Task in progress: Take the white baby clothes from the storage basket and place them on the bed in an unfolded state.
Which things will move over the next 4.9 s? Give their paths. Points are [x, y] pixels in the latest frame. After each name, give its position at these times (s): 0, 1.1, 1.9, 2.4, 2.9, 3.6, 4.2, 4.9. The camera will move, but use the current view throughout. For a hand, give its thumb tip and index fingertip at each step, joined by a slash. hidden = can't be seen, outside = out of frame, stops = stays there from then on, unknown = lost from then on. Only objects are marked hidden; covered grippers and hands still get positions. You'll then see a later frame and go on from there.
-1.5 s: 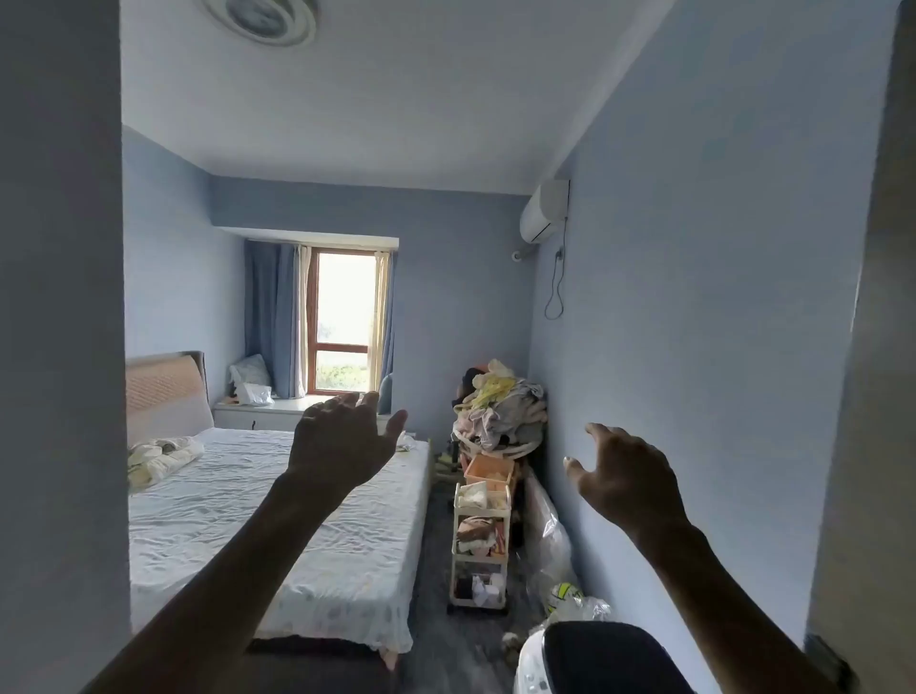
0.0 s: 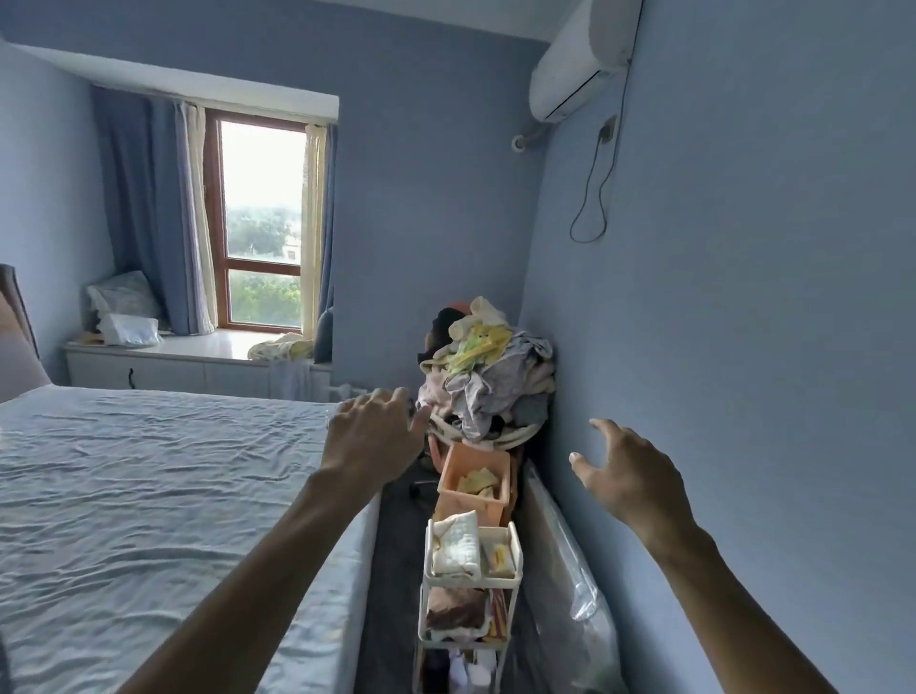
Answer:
white quilted baby bodysuit with yellow trim: [457, 544] [457, 544] [459, 535] [459, 536] [468, 514] [466, 486] [432, 419] [119, 600]
left hand: [430, 401]/[408, 395] [439, 457]/[439, 454] [454, 539]/[444, 530] [453, 541]/[446, 527] [461, 521]/[451, 511] [457, 488]/[453, 475] [423, 415]/[414, 404] [85, 612]/[40, 593]
right hand: [569, 451]/[592, 414] [501, 458]/[505, 452] [472, 544]/[473, 531] [468, 546]/[468, 527] [479, 515]/[476, 502] [480, 487]/[478, 476] [449, 415]/[440, 404] [163, 543]/[135, 541]

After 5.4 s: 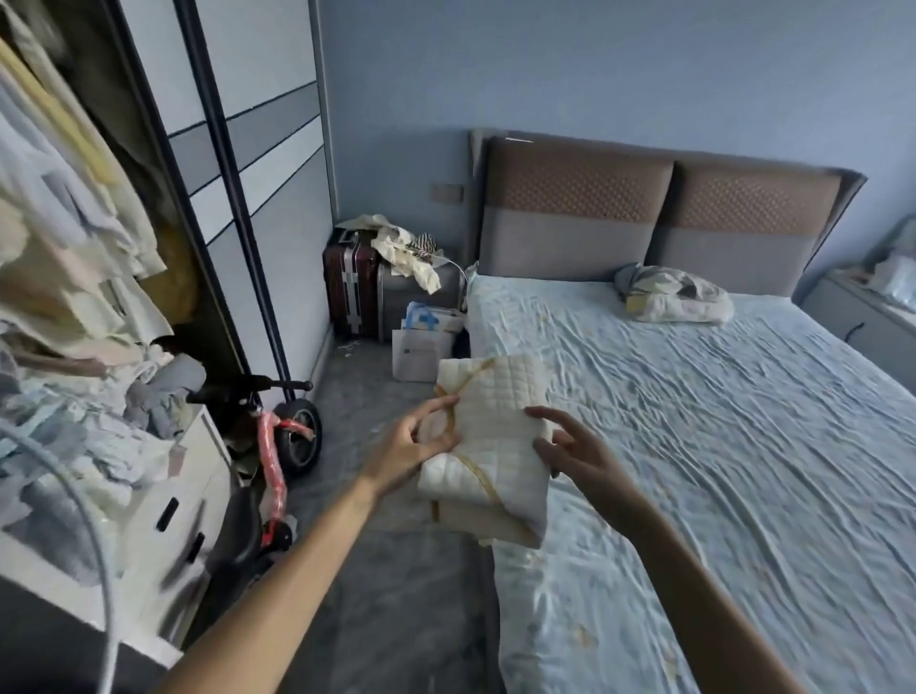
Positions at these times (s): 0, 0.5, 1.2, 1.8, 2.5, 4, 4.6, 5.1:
white quilted baby bodysuit with yellow trim: [490, 446] [506, 295] [602, 271] [679, 351] [666, 418] [679, 442] stops
left hand: [462, 433]/[463, 397] [490, 288]/[493, 270] [596, 259]/[608, 254] [670, 344]/[683, 341] [657, 409]/[667, 410] [659, 412]/[669, 407] unknown
right hand: [533, 440]/[524, 414] [528, 298]/[528, 282] [606, 281]/[626, 273] [678, 359]/[696, 355] [668, 425]/[682, 423] [675, 473]/[680, 474] [657, 434]/[668, 456] [685, 455]/[701, 457]

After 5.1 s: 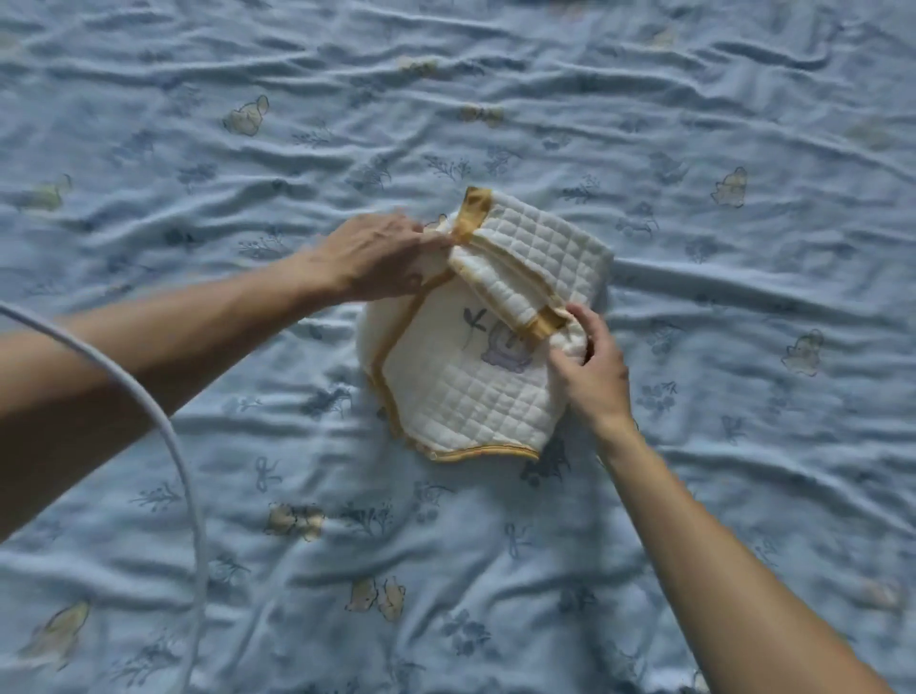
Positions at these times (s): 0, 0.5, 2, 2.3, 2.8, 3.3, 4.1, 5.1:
white quilted baby bodysuit with yellow trim: [484, 329] [454, 327] [453, 294] [451, 301] [447, 302] [488, 304] [451, 293] [447, 334]
left hand: [425, 278]/[452, 234] [386, 302]/[384, 262] [382, 357]/[366, 338] [386, 438]/[374, 387] [411, 425]/[418, 372] [422, 362]/[424, 346] [345, 308]/[297, 264] [380, 488]/[387, 468]
right hand: [553, 350]/[564, 304] [498, 270]/[512, 240] [377, 358]/[401, 328] [395, 429]/[373, 342] [449, 351]/[445, 344] [670, 374]/[665, 356] [498, 338]/[503, 315] [477, 513]/[465, 495]

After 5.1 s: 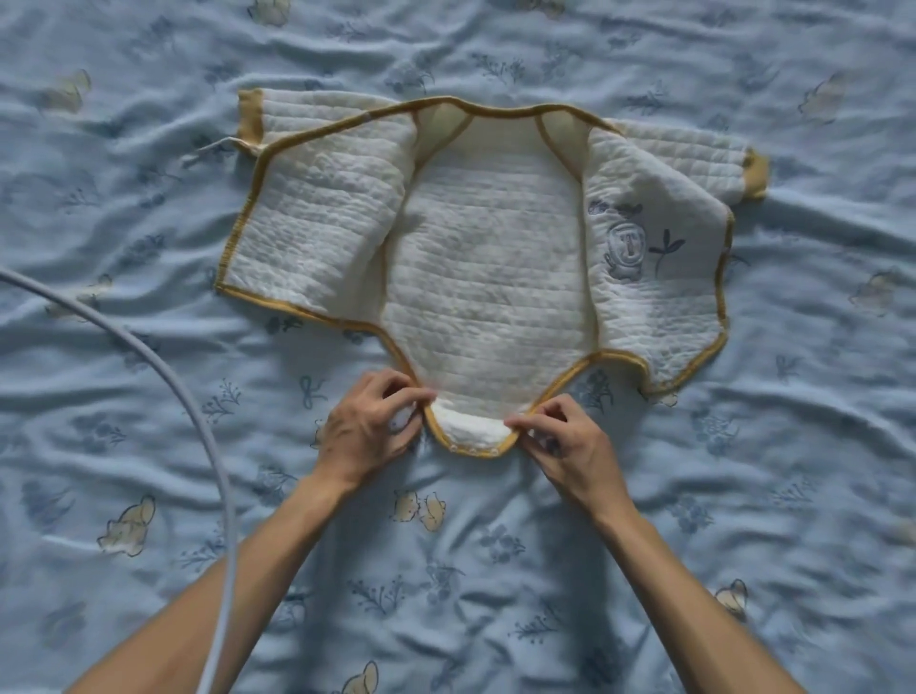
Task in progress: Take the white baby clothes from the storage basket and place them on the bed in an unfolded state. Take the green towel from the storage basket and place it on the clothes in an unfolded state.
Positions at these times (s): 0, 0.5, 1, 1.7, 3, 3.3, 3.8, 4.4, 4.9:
white quilted baby bodysuit with yellow trim: [491, 258] [490, 246] [469, 204] stops
left hand: [422, 409]/[428, 390] [435, 452]/[434, 393] unknown
right hand: [517, 436]/[506, 419] [511, 463]/[497, 425] unknown

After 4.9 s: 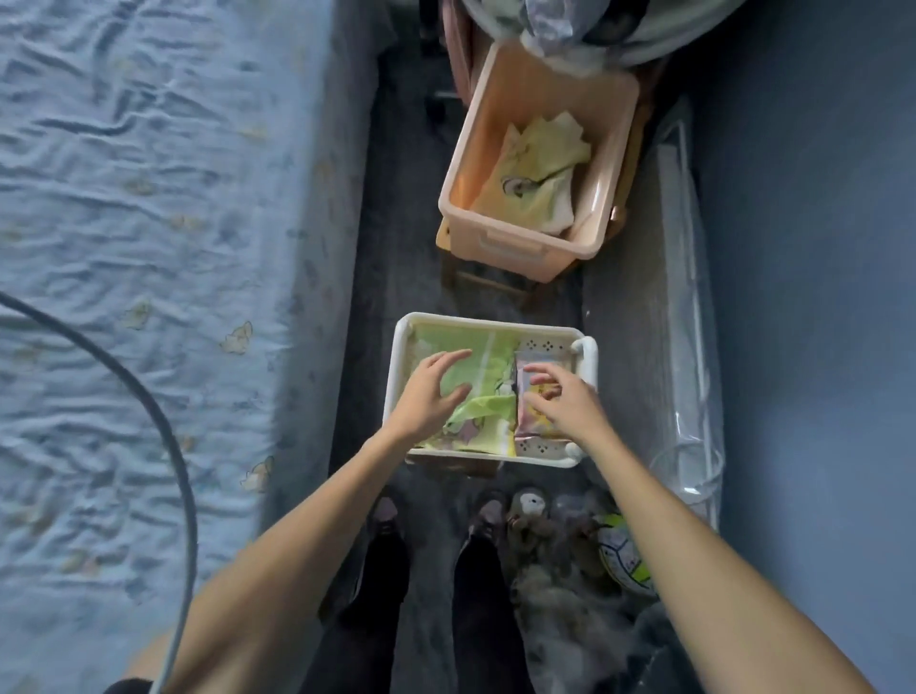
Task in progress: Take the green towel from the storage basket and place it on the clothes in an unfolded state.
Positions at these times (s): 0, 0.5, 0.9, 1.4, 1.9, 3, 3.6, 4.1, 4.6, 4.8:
green cartoon-print towel: [469, 386] [464, 382] [463, 390] [458, 370] hidden hidden hidden hidden hidden outside
left hand: [468, 385]/[467, 351] [427, 403]/[429, 363] [425, 405]/[437, 359] [403, 377]/[417, 327] unknown
right hand: [524, 396]/[520, 372] [505, 379]/[502, 358] [497, 401]/[490, 367] [519, 371]/[514, 328] unknown

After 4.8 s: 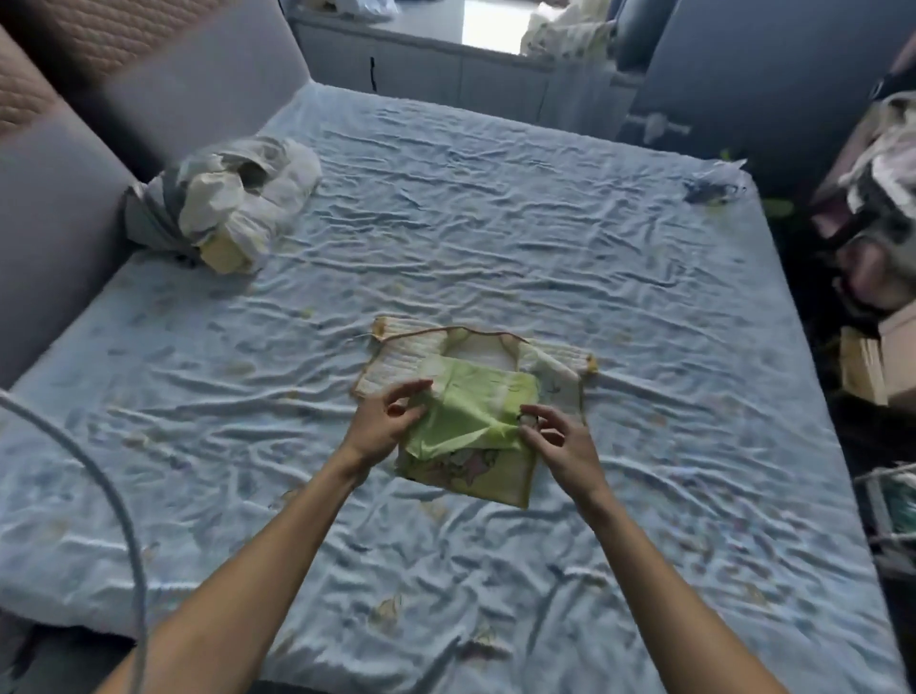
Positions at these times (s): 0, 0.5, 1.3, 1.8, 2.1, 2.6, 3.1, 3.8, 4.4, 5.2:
green cartoon-print towel: [469, 431] [459, 470] [458, 469] [449, 464] [471, 466] [484, 470] [481, 462] [497, 476] [496, 480] [462, 436]
left hand: [423, 413]/[430, 382] [422, 464]/[431, 443] [424, 474]/[429, 450] [408, 464]/[410, 448] [433, 475]/[422, 446] [439, 478]/[435, 466] [435, 472]/[449, 460] [427, 464]/[435, 450] [457, 439]/[470, 422] [414, 483]/[415, 462]
right hand: [520, 431]/[516, 411] [491, 472]/[488, 463] [487, 478]/[483, 460] [447, 465]/[451, 463] [540, 461]/[541, 462] [562, 507]/[571, 499] [472, 473]/[473, 469] [586, 477]/[583, 470] [546, 493]/[557, 490] [498, 391]/[501, 386]

